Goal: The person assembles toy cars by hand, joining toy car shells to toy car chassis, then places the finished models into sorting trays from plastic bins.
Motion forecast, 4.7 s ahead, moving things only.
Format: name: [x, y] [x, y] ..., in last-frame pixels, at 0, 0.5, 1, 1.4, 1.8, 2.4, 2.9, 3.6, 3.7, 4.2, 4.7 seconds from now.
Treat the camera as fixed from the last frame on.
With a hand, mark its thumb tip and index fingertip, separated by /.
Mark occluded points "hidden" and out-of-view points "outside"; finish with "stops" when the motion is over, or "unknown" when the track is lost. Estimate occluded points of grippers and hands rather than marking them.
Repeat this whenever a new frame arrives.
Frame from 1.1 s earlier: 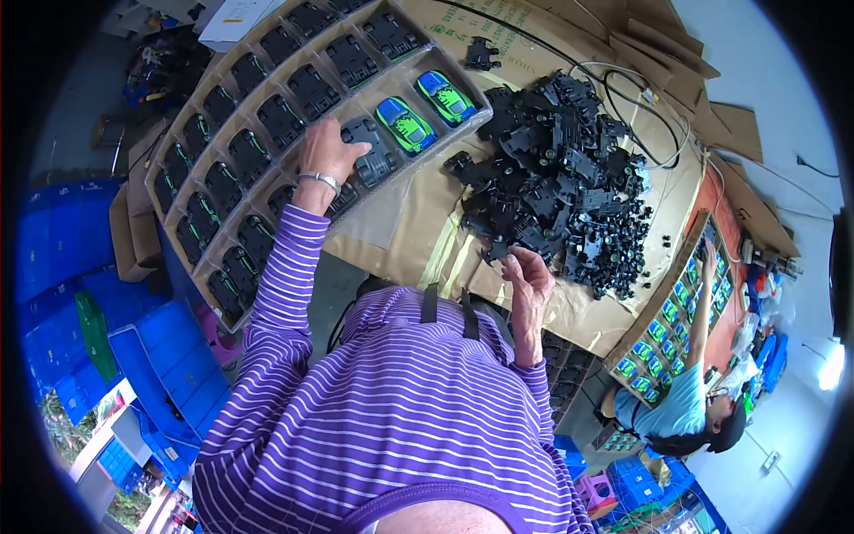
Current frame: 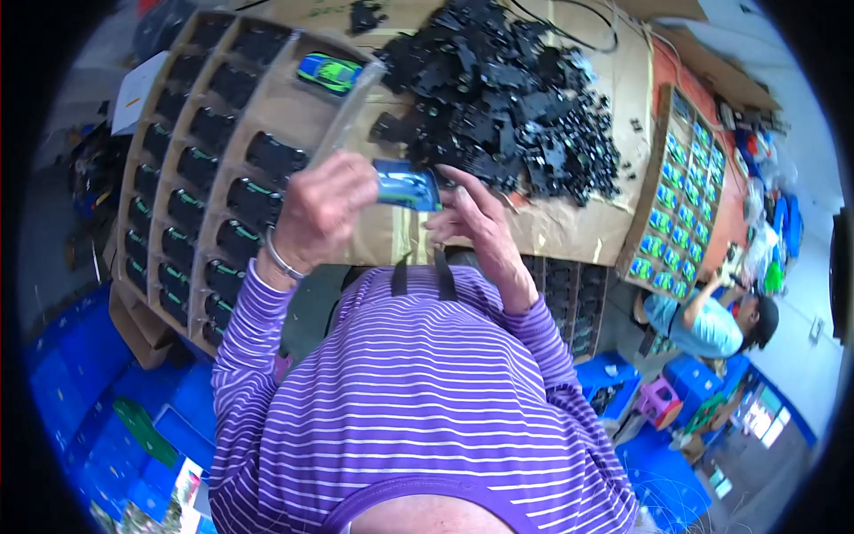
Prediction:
blue and green toy car shell: [403, 186] [447, 209] [432, 214] [441, 220] [451, 216] [505, 216] [505, 228] [488, 223] [486, 222] [478, 221] [480, 226]
black wheel axle with green rims: hidden hidden hidden [582, 208] [599, 203] [527, 226] [523, 235] [515, 228] stops
left hand: [354, 196]/[371, 187] [442, 191]/[461, 188] [436, 195]/[447, 201] [447, 204]/[454, 207] [458, 202]/[465, 206] [508, 196]/[524, 194] [515, 208]/[529, 206] [500, 204]/[515, 204] [498, 204]/[513, 204] [489, 205]/[502, 201] [494, 231]/[502, 217]
right hand: [458, 190]/[440, 180] [458, 224]/[466, 196] [574, 211]/[581, 212] [578, 209]/[588, 209] [601, 196]/[601, 200] [540, 220]/[530, 216] [537, 229]/[526, 230] [535, 229]/[525, 218] [534, 228]/[525, 217] [526, 226]/[521, 211] [505, 234]/[531, 203]

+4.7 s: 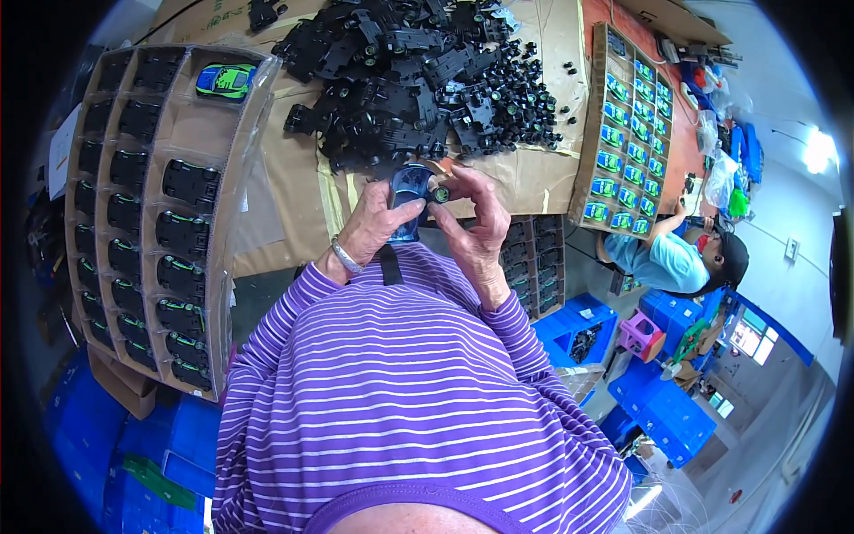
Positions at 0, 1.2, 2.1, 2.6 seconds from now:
blue and green toy car shell: [407, 202] [410, 220] [390, 219] [399, 215]
black wheel axle with green rims: [438, 194] [421, 188] [412, 187] [401, 182]
left hand: [423, 204]/[430, 188] [420, 188]/[429, 189] [373, 185]/[394, 184] [395, 184]/[402, 173]
right hand: [435, 205]/[456, 168] [429, 204]/[449, 188] [407, 192]/[442, 170] [410, 192]/[424, 173]

